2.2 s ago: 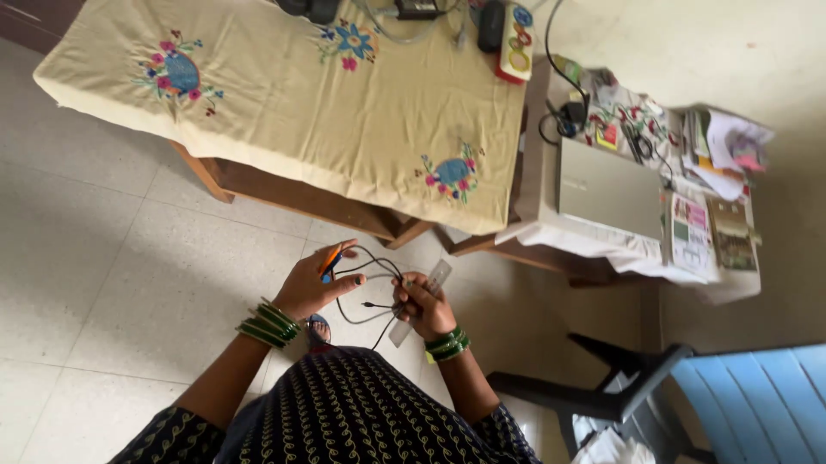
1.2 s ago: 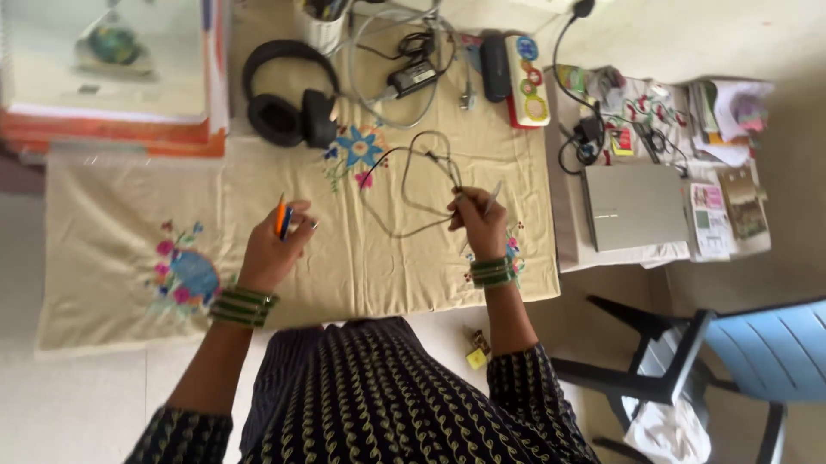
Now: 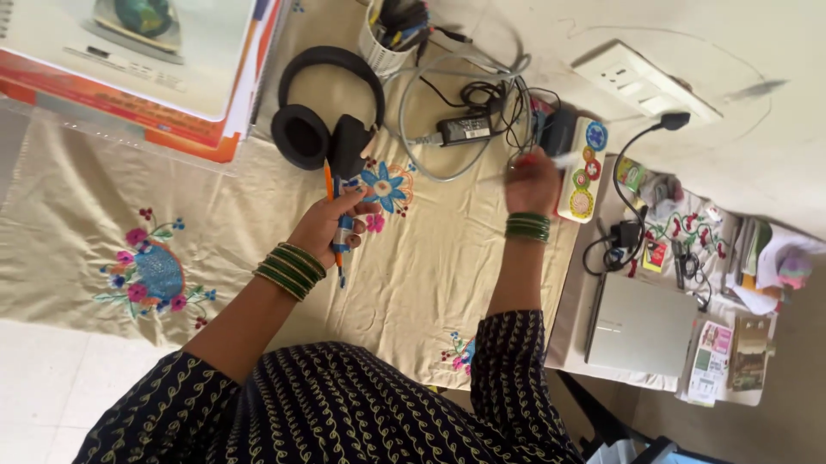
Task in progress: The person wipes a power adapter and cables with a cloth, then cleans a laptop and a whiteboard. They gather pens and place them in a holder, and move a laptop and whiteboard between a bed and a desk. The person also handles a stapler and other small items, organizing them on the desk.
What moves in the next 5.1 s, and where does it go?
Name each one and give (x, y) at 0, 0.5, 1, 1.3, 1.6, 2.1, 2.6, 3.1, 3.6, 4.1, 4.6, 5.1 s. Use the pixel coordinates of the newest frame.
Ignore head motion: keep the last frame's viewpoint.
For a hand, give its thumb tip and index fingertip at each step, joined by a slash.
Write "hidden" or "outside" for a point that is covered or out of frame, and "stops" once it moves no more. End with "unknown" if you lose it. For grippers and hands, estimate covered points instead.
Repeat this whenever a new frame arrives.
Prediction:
steel ruler: (536, 169) (440, 39) outside outside outside stops
orange pencil: (333, 213) (294, 202) (283, 186) (291, 153) (293, 123) (323, 114) (337, 107) (370, 109) (346, 104) (362, 107) (404, 6) (379, 10)
blue pen: (339, 238) (304, 226) (295, 211) (302, 175) (314, 150) (337, 132) (345, 123) (392, 92) (406, 14) (400, 9) stops
blue glue stick: (343, 232) (307, 214) (299, 200) (310, 165) (318, 133) (346, 125) (376, 95) (407, 65) (439, 33) (401, 105) (454, 32) (427, 22)
left hand: (360, 190)/(367, 197) (311, 169)/(326, 172) (300, 154)/(317, 158) (304, 120)/(322, 125) (304, 88)/(321, 90) (331, 79)/(353, 76) (360, 88)/(373, 77) (385, 136)/(388, 93) (362, 120)/(361, 87) (378, 126)/(387, 95) (370, 118)/(338, 69) (365, 134)/(350, 100)
right hand: (543, 153)/(541, 154) (428, 34)/(422, 18) outside (403, 4)/(406, 3) (389, 26)/outside (351, 119)/(345, 95) (386, 112)/(380, 106) (420, 74)/(412, 68) (429, 8)/(430, 3) (382, 93)/(378, 74) outside outside

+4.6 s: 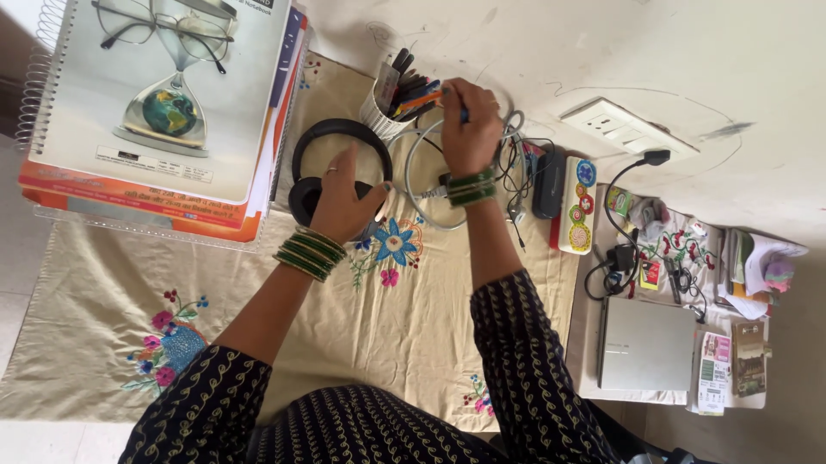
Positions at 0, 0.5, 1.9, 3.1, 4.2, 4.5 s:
orange pencil: (421, 101) (398, 105) (398, 105) hidden hidden hidden
blue glue stick: (463, 113) (432, 97) hidden hidden hidden hidden
left hand: (386, 189)/(352, 145) (382, 204)/(365, 171) (411, 302)/(422, 275) outside outside outside
right hand: (449, 88)/(449, 84) (432, 78)/(435, 66) (441, 348)/(439, 338) outside outside outside

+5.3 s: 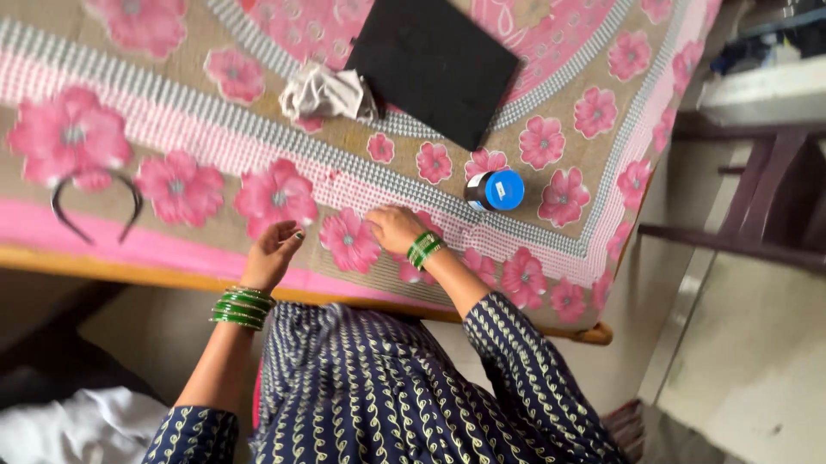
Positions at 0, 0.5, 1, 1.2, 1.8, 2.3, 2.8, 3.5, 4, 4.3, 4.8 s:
black laptop: (434, 67) (434, 67) (434, 67) (431, 57) (431, 74) (394, 145) (279, 226) (266, 229) stops
small white wiping cloth: (328, 94) (324, 92) (341, 125) (339, 125) (367, 215) (410, 263) (407, 255) (299, 159) (209, 353) (192, 207) (318, 177)
left hand: (299, 237)/(294, 225) (271, 139)/(265, 129) (332, 80)/(317, 76) (340, 62)/(324, 65) (363, 104)/(354, 105) (339, 198)/(336, 194) (228, 288)/(226, 290) (200, 301)/(226, 293) (112, 366)/(152, 346) (138, 347)/(172, 331) (191, 305)/(187, 299)
right hand: (373, 226)/(368, 221) (314, 122)/(293, 87) (358, 173)/(352, 166) (322, 143)/(325, 103) (369, 216)/(373, 201) (419, 267)/(427, 256) (409, 249)/(408, 236) (284, 184)/(282, 154) (223, 347)/(193, 359) (208, 230)/(185, 212) (334, 184)/(318, 166)

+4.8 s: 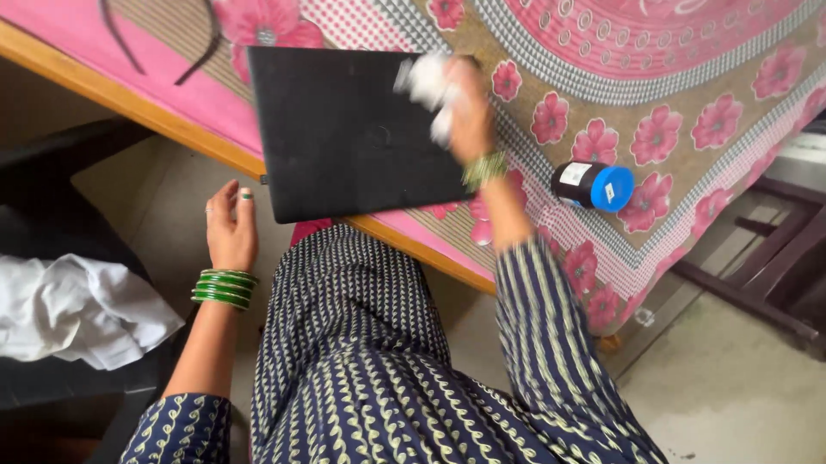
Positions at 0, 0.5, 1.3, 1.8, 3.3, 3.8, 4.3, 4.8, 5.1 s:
black laptop: (365, 133) (365, 133) (365, 133) (360, 130) (367, 133) (367, 126) (384, 141) (409, 146) (403, 181)
small white wiping cloth: (429, 88) (318, 268) (273, 116) (456, 128) (241, 120) (364, 177) (484, 179) (469, 104) (371, 63)
left hand: (244, 194)/(236, 184) (231, 185)/(237, 179) (186, 169)/(190, 156) (311, 205)/(294, 170) (192, 196)/(164, 194) (280, 175)/(288, 187) (321, 187)/(320, 187) (375, 203)/(364, 205) (390, 235)/(377, 218)
right hand: (458, 102)/(450, 73) (327, 254)/(310, 247) (285, 161)/(266, 136) (446, 158)/(456, 131) (259, 162)/(241, 150) (360, 206)/(355, 181) (494, 194)/(492, 173) (469, 112)/(460, 87) (429, 84)/(412, 54)

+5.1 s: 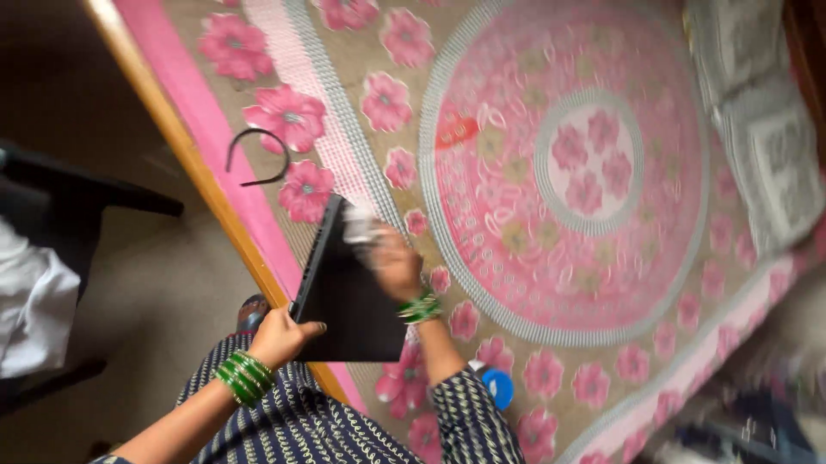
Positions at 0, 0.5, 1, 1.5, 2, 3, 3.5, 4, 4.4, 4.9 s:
black laptop: (348, 286) (326, 312) (187, 390) outside outside outside outside outside outside outside
small white wiping cloth: (361, 227) (400, 238) (234, 406) outside outside outside outside outside outside outside
left hand: (320, 328)/(317, 317) (290, 370)/(289, 348) outside outside outside outside outside outside outside outside
right hand: (387, 245)/(384, 228) (407, 230)/(399, 218) (259, 442)/(230, 430) outside outside outside outside outside outside outside

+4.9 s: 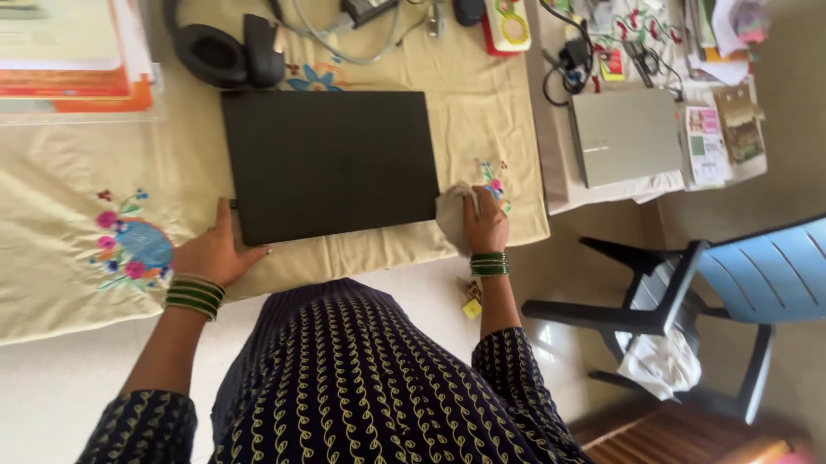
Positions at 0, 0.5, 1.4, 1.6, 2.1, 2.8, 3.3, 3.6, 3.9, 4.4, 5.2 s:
small white wiping cloth: (456, 214) (453, 223) (452, 230) (488, 229) (487, 228) (532, 417) outside outside outside outside outside
left hand: (266, 249)/(216, 196) (264, 247)/(233, 208) (254, 247)/(225, 224) (198, 274)/(147, 255) (222, 260)/(162, 233) (510, 335)/(509, 292) (586, 398)/(586, 365) (632, 409)/(628, 379) (678, 422)/(673, 397) outside/(714, 442) outside
right hand: (468, 197)/(474, 188) (439, 225)/(464, 206) (445, 218)/(466, 205) (487, 231)/(499, 218) (494, 223)/(506, 211) (543, 411)/(550, 404) outside outside outside outside outside

